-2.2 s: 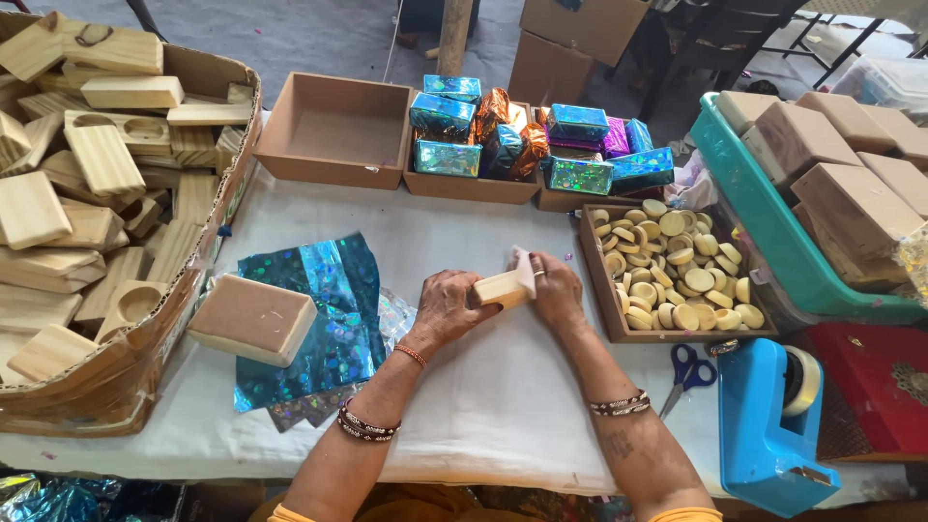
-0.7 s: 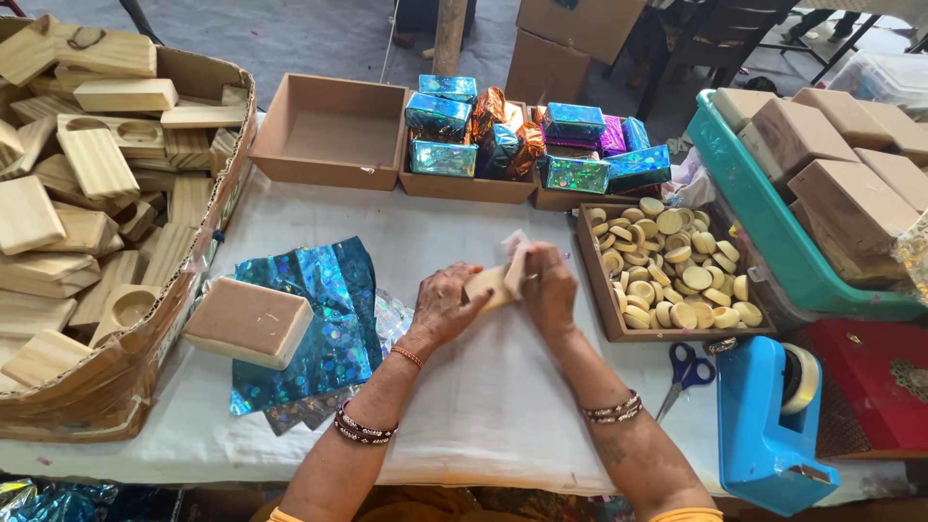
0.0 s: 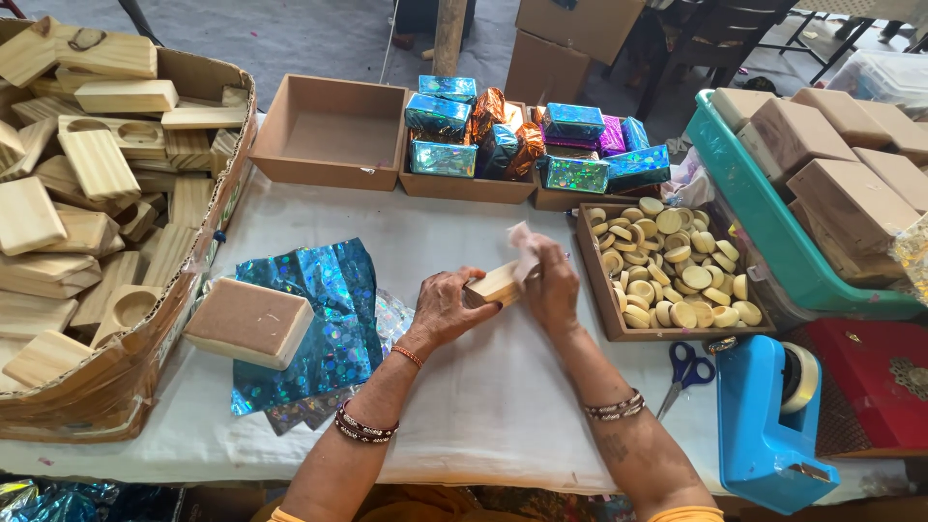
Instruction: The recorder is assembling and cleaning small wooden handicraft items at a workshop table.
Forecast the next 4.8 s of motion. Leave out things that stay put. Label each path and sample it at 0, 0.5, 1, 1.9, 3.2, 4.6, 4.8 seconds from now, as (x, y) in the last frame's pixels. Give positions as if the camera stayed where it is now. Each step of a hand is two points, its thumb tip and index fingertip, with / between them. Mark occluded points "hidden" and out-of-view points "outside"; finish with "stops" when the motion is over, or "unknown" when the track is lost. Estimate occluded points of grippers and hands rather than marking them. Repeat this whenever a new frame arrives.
pale pink wiping cloth: (523, 251) (539, 257) (514, 257) (474, 286) (465, 292) (490, 275) (520, 264)
left hand: (495, 312)/(481, 274) (490, 293)/(478, 269) (489, 300)/(474, 275) (490, 318)/(477, 273) (482, 315)/(477, 285) (490, 314)/(468, 248) (489, 316)/(468, 249)
right hand: (521, 258)/(524, 242) (529, 260)/(529, 242) (519, 255)/(516, 244) (489, 279)/(487, 256) (476, 289)/(474, 265) (498, 271)/(495, 257) (528, 257)/(524, 252)

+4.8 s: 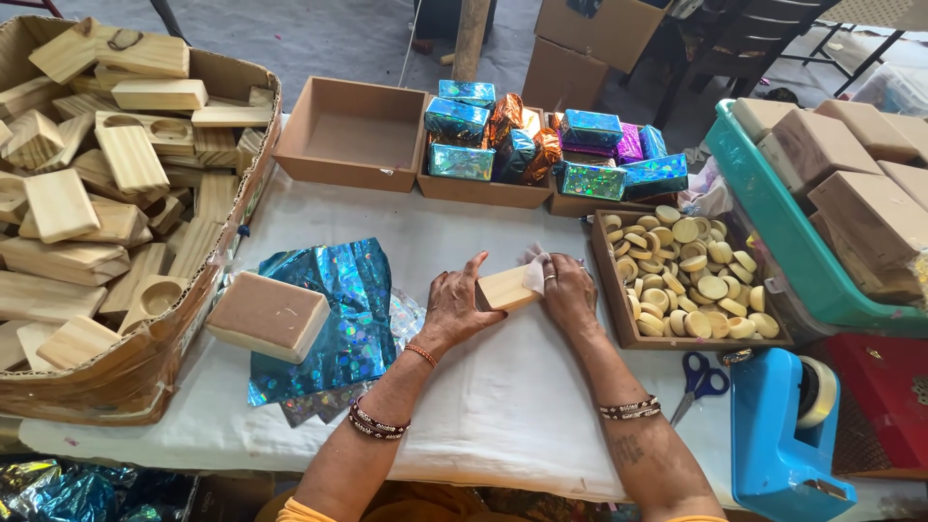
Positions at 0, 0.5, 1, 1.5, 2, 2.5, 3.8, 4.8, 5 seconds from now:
pale pink wiping cloth: (535, 268) (516, 276) (508, 277) (488, 294) (494, 286) (525, 260) (496, 285) (533, 259) (493, 285)
left hand: (503, 319)/(484, 252) (503, 317)/(483, 251) (499, 292)/(488, 279) (489, 295)/(482, 278) (494, 303)/(483, 280) (498, 305)/(485, 277) (487, 287)/(476, 274) (499, 302)/(487, 269) (489, 281)/(488, 283)
right hand: (544, 261)/(539, 256) (525, 270)/(522, 257) (517, 272)/(515, 260) (500, 284)/(494, 259) (511, 274)/(509, 257) (534, 262)/(533, 249) (515, 274)/(513, 259) (541, 257)/(540, 245) (513, 274)/(509, 261)

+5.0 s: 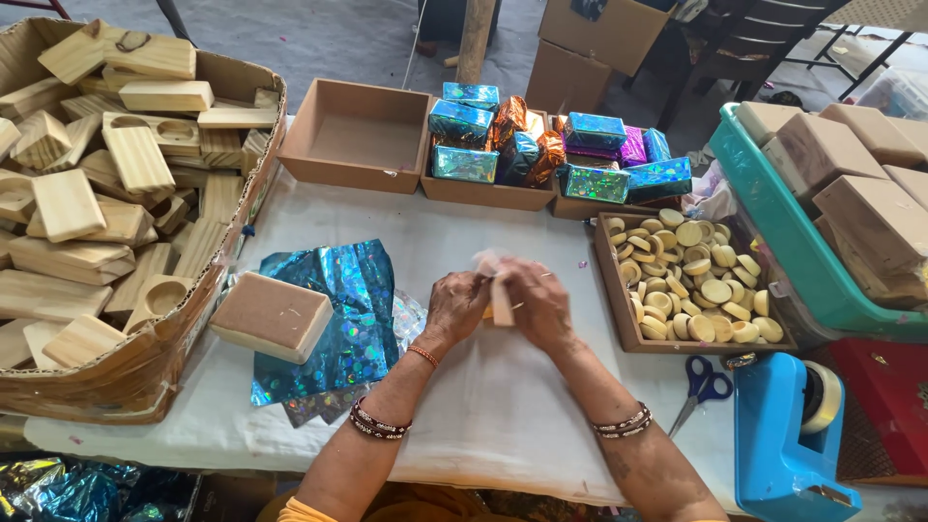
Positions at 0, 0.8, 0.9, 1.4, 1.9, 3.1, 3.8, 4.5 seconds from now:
pale pink wiping cloth: (497, 287) (501, 288) (519, 275) (503, 286) (490, 298) (498, 287) (498, 284) (513, 274)
left hand: (493, 283)/(492, 284) (501, 305)/(493, 277) (503, 306)/(492, 279) (491, 289)/(486, 276) (505, 313)/(488, 264) (496, 288)/(486, 271) (490, 295)/(484, 280) (499, 302)/(487, 275)

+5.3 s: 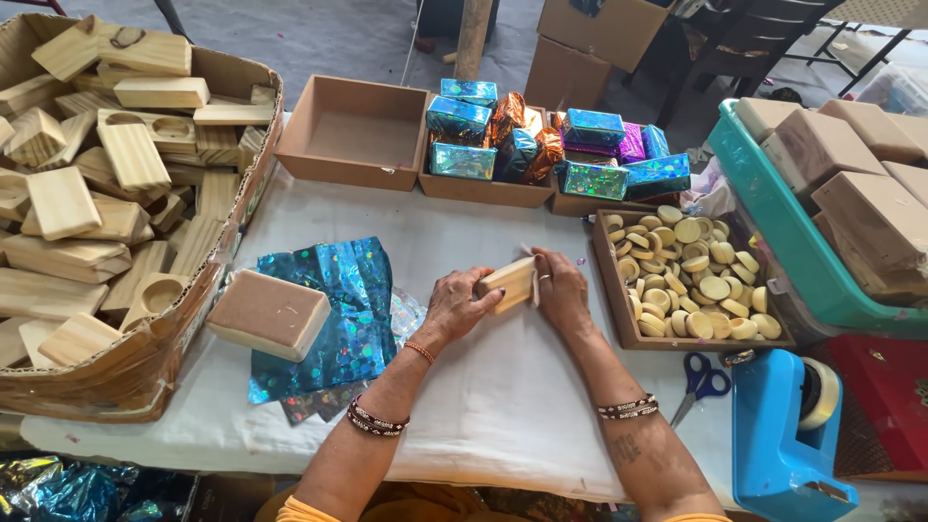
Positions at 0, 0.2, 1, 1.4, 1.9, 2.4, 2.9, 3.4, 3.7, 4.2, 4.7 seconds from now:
wooden box with swivel lid: (509, 284) (504, 280) (507, 283) (507, 270) (499, 279) (500, 283) (496, 280) (500, 280) (505, 281) (510, 278) (530, 275)
pale pink wiping cloth: (535, 280) (530, 267) (536, 248) (533, 256) (505, 270) (583, 276) stops
left hand: (500, 294)/(491, 270) (497, 289)/(485, 266) (502, 307)/(488, 270) (495, 279)/(484, 262) (500, 301)/(487, 275) (477, 296)/(488, 263) (505, 309)/(485, 243) (500, 314)/(487, 249) (505, 316)/(483, 247) (507, 320)/(497, 254) (521, 327)/(518, 271)
right hand: (537, 259)/(533, 248) (545, 256)/(543, 244) (537, 259)/(539, 246) (538, 260)/(538, 245) (513, 277)/(505, 254) (514, 274)/(524, 243) (494, 295)/(506, 261) (501, 291)/(512, 255) (504, 287)/(517, 256) (516, 278)/(531, 253) (526, 266)/(546, 248)

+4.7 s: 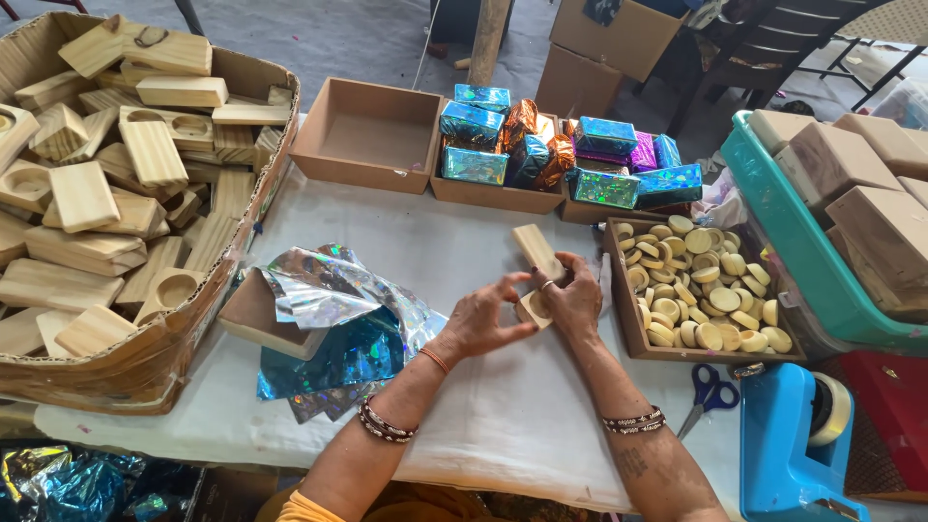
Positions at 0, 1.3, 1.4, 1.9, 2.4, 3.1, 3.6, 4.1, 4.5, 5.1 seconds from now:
wooden box with swivel lid: (539, 280) (492, 277) (490, 277) (490, 272) (479, 265) (476, 248) (491, 262) (489, 263) (496, 265) (489, 255)
pale pink wiping cloth: (603, 278) (603, 278) (603, 278) (603, 278) (579, 271) (481, 275) (491, 309) (517, 266) (518, 280) (503, 293)
left hand: (530, 332)/(528, 276) (487, 274)/(508, 266) (489, 276)/(505, 262) (495, 274)/(504, 263) (479, 257)/(492, 258) (467, 242)/(494, 248) (495, 257)/(490, 240) (480, 250)/(509, 253) (498, 263)/(504, 252) (493, 258)/(489, 242)
right hand: (536, 271)/(557, 253) (500, 290)/(516, 255) (498, 292)/(513, 255) (494, 290)/(508, 251) (557, 275)/(571, 258) (492, 301)/(491, 284) (500, 321)/(486, 302) (519, 289)/(520, 271) (519, 293)/(511, 278) (504, 314)/(496, 305)

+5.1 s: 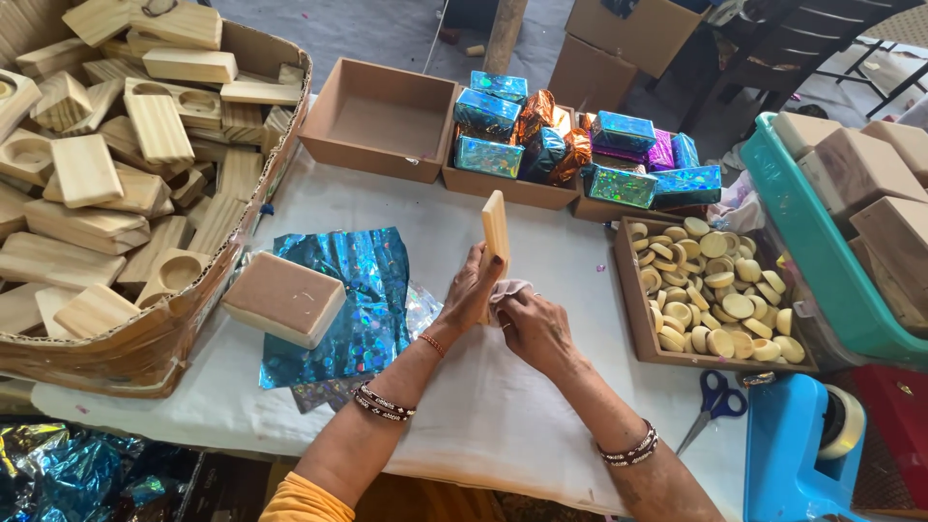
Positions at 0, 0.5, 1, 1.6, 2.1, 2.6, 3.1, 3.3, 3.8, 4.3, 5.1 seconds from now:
wooden box with swivel lid: (494, 255) (492, 257) (499, 262) (512, 278) (500, 265) (518, 284) (483, 253) (489, 254) (495, 271) stops
pale pink wiping cloth: (508, 294) (513, 280) (520, 277) (522, 297) (524, 275) (532, 300) (495, 301) (491, 319) (567, 268) stops
small round wooden cap: hidden hidden hidden hidden hidden hidden hidden hidden hidden (673, 292) (682, 271)
left hand: (499, 259)/(495, 242) (494, 254)/(501, 251) (501, 260)/(508, 256) (524, 281)/(515, 258) (501, 261)/(513, 256) (531, 302)/(521, 262) (500, 259)/(496, 258) (501, 260)/(497, 256) (505, 266)/(503, 260) (499, 273)/(464, 228) (498, 276)/(477, 235)
right hand: (507, 316)/(500, 307) (526, 292)/(514, 287) (524, 299)/(517, 279) (519, 296)/(519, 289) (535, 291)/(527, 275) (522, 296)/(515, 296) (499, 323)/(489, 304) (495, 321)/(489, 315) (628, 254)/(637, 244) (664, 289)/(688, 274) (673, 271)/(684, 252)

